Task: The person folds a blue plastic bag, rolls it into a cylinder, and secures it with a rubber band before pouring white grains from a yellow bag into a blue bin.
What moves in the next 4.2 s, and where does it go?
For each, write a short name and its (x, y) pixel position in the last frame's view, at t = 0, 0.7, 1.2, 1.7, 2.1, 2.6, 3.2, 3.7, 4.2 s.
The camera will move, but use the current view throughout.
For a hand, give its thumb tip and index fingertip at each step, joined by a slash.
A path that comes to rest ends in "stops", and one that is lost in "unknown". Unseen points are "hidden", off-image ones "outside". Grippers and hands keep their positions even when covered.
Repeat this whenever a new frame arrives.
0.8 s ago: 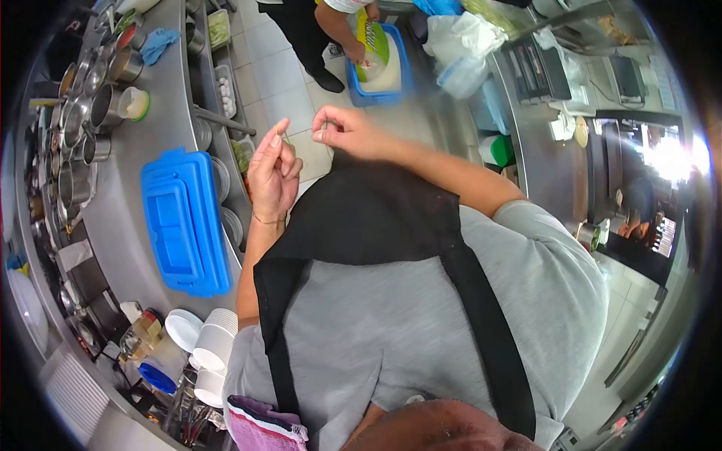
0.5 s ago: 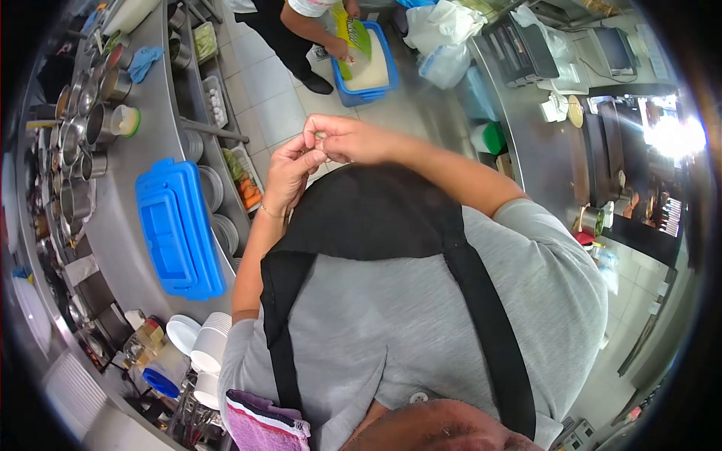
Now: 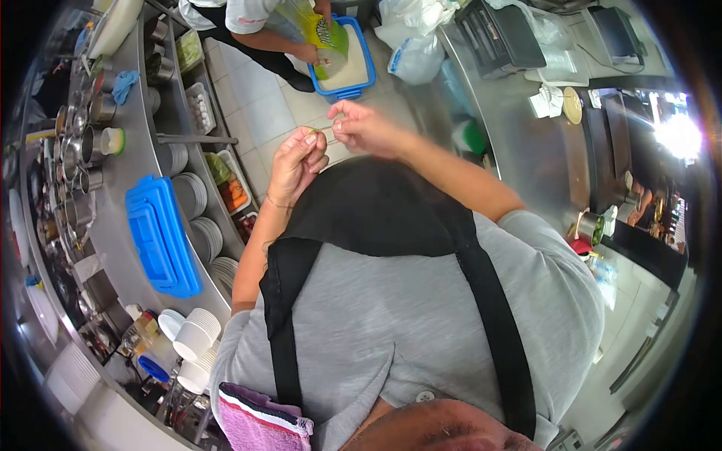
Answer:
yellow plastic grain bag: (322, 36) (322, 36) (322, 36) (322, 36) (322, 36) (322, 36) (322, 36) outside (296, 5)
left hand: (312, 136)/(314, 140) (333, 188)/(332, 192) (351, 176)/(350, 179) (349, 177)/(348, 181) (343, 178)/(342, 181) (343, 177)/(342, 180) (273, 208)/(273, 213) (333, 256)/(336, 263) (350, 244)/(356, 252)
right hand: (336, 129)/(328, 121) (366, 91)/(367, 95) (366, 79)/(365, 80) (370, 77)/(370, 75) (369, 76)/(368, 74) (378, 81)/(381, 83) (323, 41)/(328, 23) outside outside

